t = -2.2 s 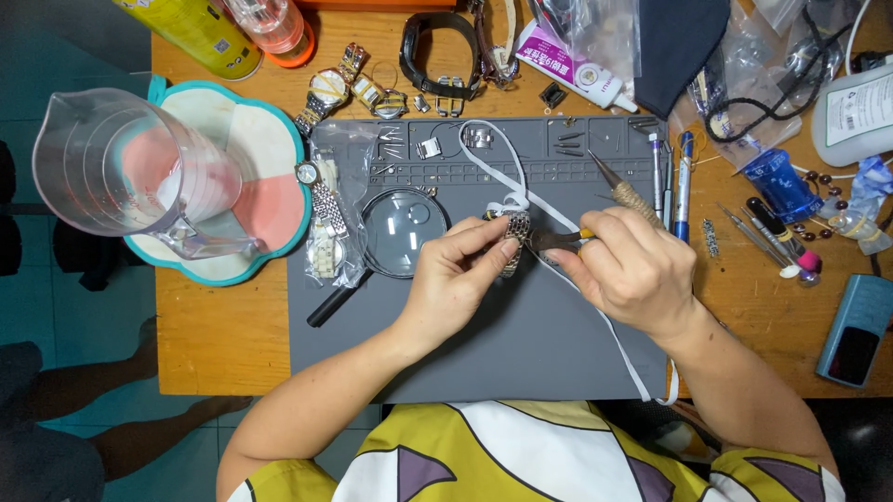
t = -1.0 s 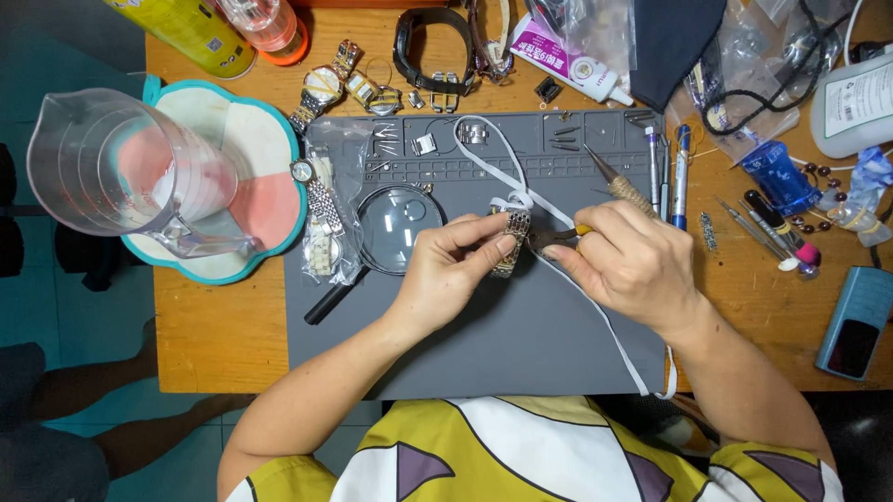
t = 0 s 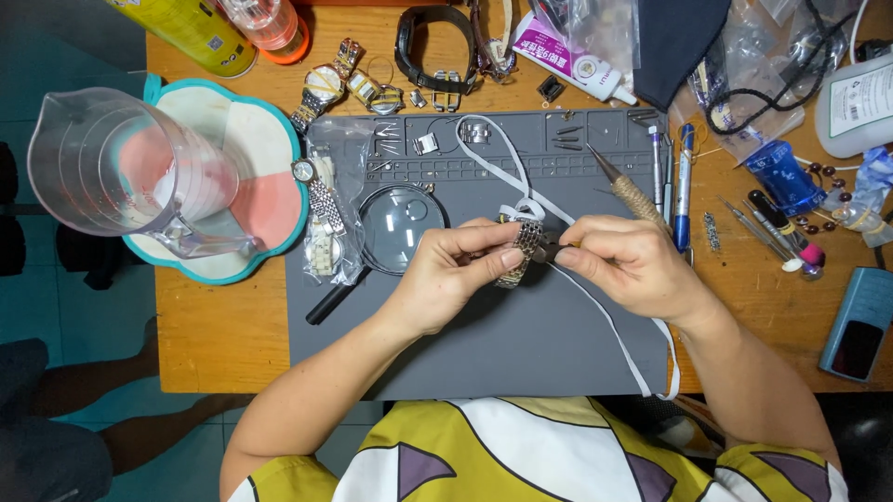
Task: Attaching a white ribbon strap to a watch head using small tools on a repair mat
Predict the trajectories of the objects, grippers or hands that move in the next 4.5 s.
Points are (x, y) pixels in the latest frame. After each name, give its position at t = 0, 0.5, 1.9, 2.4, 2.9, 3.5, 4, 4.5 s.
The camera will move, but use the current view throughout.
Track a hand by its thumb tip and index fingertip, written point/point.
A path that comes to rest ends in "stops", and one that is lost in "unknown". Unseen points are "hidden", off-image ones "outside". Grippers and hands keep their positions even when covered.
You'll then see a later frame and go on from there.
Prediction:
metal-band wristwatch with black dial: (520, 247) (527, 252) (500, 207) (541, 200) (544, 209) (539, 210) (541, 210) (548, 208)
white ribbon lace: (555, 211) (558, 211) (599, 238) (607, 252) (610, 259) (611, 257) (569, 203) (572, 197)
yellow-handled end nippers: (557, 252) (562, 256) (763, 201) (764, 265) (764, 272) (763, 279) stops
small hammer with pointed twine-wrapped handle: (625, 188) (625, 188) (625, 188) (625, 188) (625, 188) (631, 186) (589, 249) (586, 248)
left hand: (521, 257)/(525, 227) (533, 251)/(537, 223) (502, 212)/(509, 177) (527, 238)/(564, 209) (546, 246)/(553, 233) (548, 249)/(556, 241) (540, 245)/(551, 231) (544, 242)/(550, 238)
right hand: (558, 245)/(599, 276) (558, 251)/(599, 276) (748, 209)/(760, 232) (749, 264)/(778, 274) (637, 235)/(681, 206) (646, 211)/(661, 201) (583, 253)/(564, 234) (579, 234)/(586, 240)

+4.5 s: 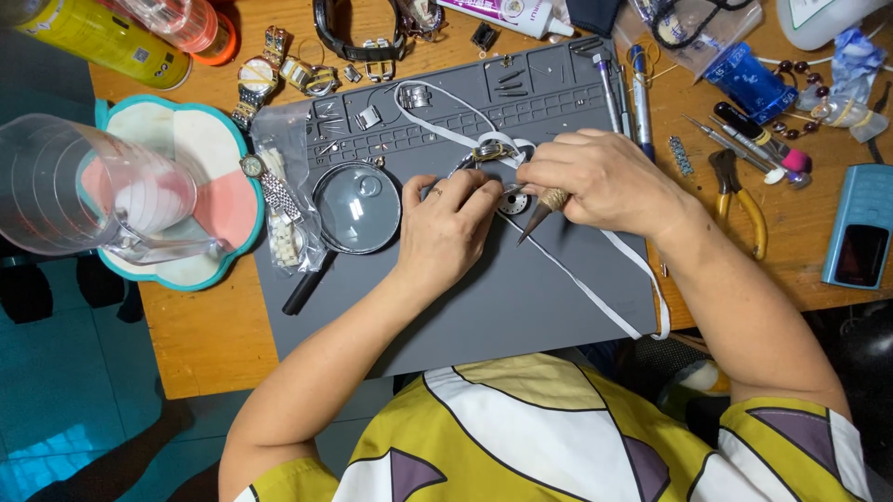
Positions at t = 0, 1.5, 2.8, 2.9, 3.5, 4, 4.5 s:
metal-band wristwatch with black dial: (491, 162) (487, 160) (476, 214) (480, 219) (524, 225) stops
white ribbon lace: (513, 146) (462, 144) (525, 257) (527, 260) (545, 265) (538, 258) (534, 253)
small hammer with pointed twine-wrapped handle: (551, 199) (538, 176) (527, 176) (535, 180) (563, 183) (550, 196) (551, 185)
left hand: (494, 198)/(499, 193) (495, 200)/(490, 195) (460, 178)/(478, 180) (458, 182)/(479, 186) (499, 204)/(503, 195) stops
right hand: (528, 183)/(536, 188) (499, 192)/(505, 174) (483, 213)/(479, 151) (486, 209)/(484, 172) (536, 201)/(541, 194) (522, 202)/(518, 186) (524, 188)/(509, 190)

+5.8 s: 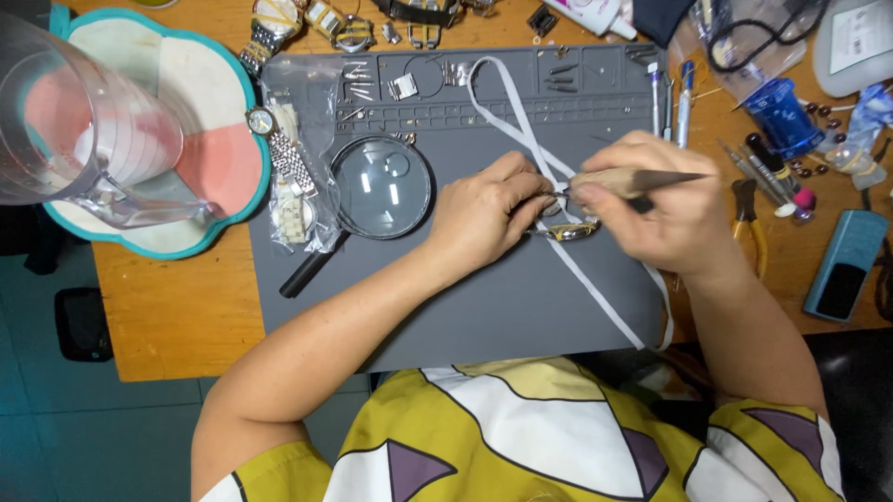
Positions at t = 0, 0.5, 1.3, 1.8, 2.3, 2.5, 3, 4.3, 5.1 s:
metal-band wristwatch with black dial: (567, 224) (569, 221) (574, 224) (573, 220) (575, 144) (558, 161) (556, 166) (524, 148) (541, 164)
white ribbon lace: (567, 261) (573, 261) (584, 265) (583, 261) (587, 261) (578, 260) (599, 192) (594, 190) (562, 161)
small hammer with pointed twine-wrapped handle: (621, 183) (634, 183) (617, 185) (620, 186) (616, 198) (598, 203) (672, 149) (630, 120) (634, 123)
left hand: (542, 201)/(543, 190) (545, 200)/(546, 192) (556, 207)/(570, 200) (555, 201)/(572, 187) (558, 201)/(564, 192) (543, 203)/(545, 201) (548, 204)/(541, 198) (514, 160)/(526, 139) (526, 202)/(554, 163)
right hand: (571, 186)/(578, 171) (593, 182)/(596, 166) (578, 200)/(578, 200) (581, 209)/(573, 196) (598, 182)/(588, 183) (583, 193)/(572, 197) (624, 168)/(652, 162) (614, 133)/(641, 123) (539, 205)/(532, 184)

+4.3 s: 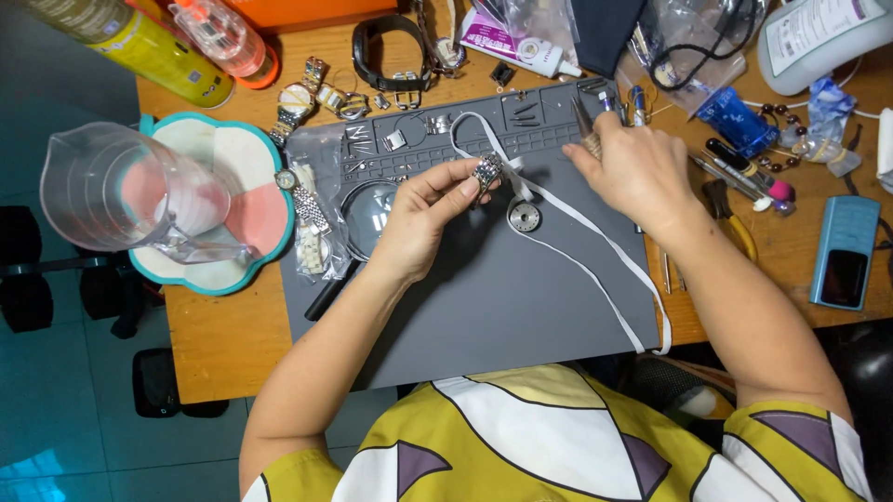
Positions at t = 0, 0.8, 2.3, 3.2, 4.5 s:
metal-band wristwatch with black dial: (487, 172) (495, 181) (501, 160) outside (510, 192)
white ribbon lace: (551, 199) (512, 177) (500, 194) (504, 306) (553, 264)
left hand: (479, 182)/(489, 165) (490, 213)/(510, 180) (496, 198)/(499, 161) outside (502, 227)/(506, 194)
right hand: (575, 153)/(602, 144) (496, 213)/(486, 196) (518, 188)/(525, 195) outside (527, 235)/(516, 227)

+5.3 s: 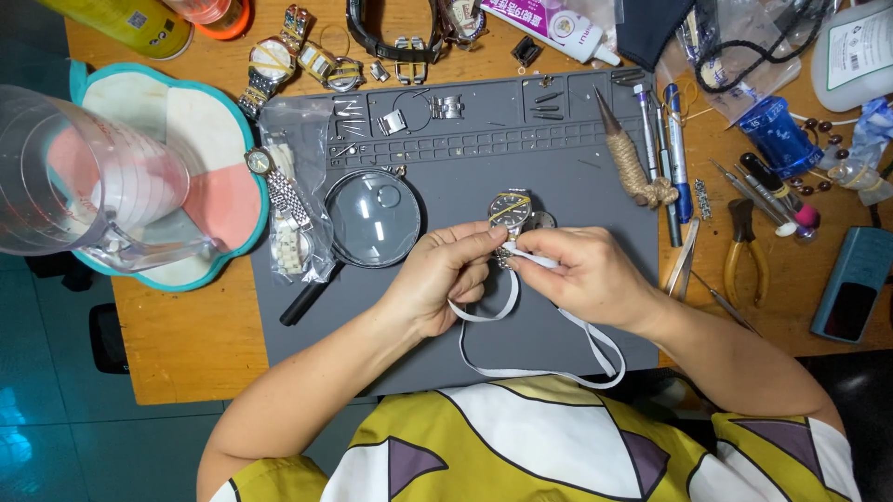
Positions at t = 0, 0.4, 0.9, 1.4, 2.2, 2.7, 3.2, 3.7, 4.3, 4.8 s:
metal-band wristwatch with black dial: (509, 215) (535, 219) (529, 209) (519, 201) (510, 240) (522, 246) (504, 295) (528, 280) (546, 288) (505, 262)
white ribbon lace: (565, 312) (580, 298) (574, 295) (572, 293) (585, 303) (589, 307) (589, 333) (595, 320) (593, 324) (589, 351)
left hand: (502, 234)/(512, 229) (526, 246)/(532, 228) (526, 255)/(522, 207) (518, 242)/(520, 210) (522, 268)/(523, 210) (520, 245)/(501, 236) (525, 323)/(531, 311) (526, 299)/(546, 283) (533, 304)/(535, 283) (507, 248)/(520, 248)
right hand: (519, 260)/(514, 250) (533, 255)/(529, 246) (540, 246)/(546, 247) (531, 238)/(527, 237) (532, 267)/(519, 251) (536, 257)/(523, 241) (540, 308)/(525, 306) (548, 218)/(534, 225) (547, 245)/(532, 248) (522, 281)/(533, 254)

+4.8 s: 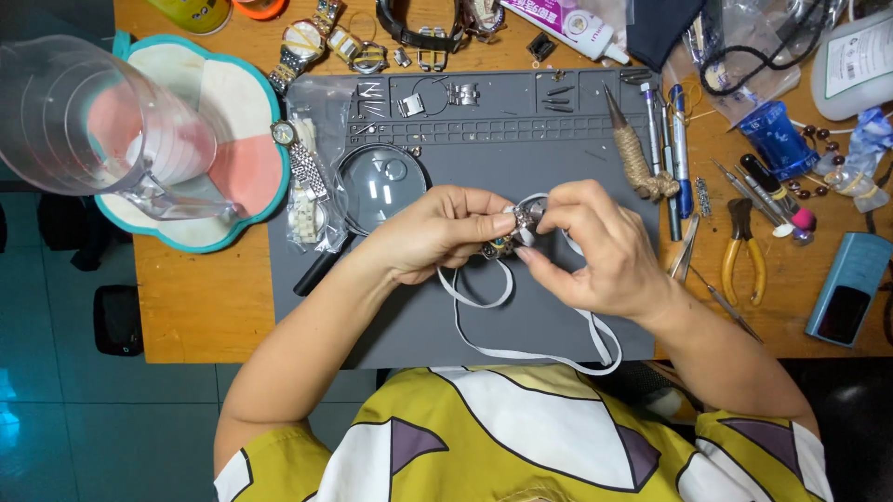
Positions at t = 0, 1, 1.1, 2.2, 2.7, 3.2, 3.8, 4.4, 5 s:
metal-band wristwatch with black dial: (511, 231) (404, 109) (436, 127) (504, 206) (524, 247) (518, 229) (534, 215) stops
white ribbon lace: (587, 318) (542, 163) (554, 180) (581, 299) (591, 296) stops
left hand: (514, 217)/(526, 220) (402, 123)/(413, 96) (433, 144)/(443, 116) (528, 250)/(523, 242) (536, 267)/(533, 268) (530, 254)/(526, 250) (529, 233)/(518, 215) (535, 227)/(532, 210) (531, 225)/(516, 212)
right hand: (526, 251)/(538, 223) outside/(831, 269) outside/(834, 225) (537, 213)/(526, 227) (582, 181)/(582, 170) (535, 254)/(525, 219) (558, 222)/(548, 204) (556, 218)/(547, 202) (556, 215)/(548, 203)

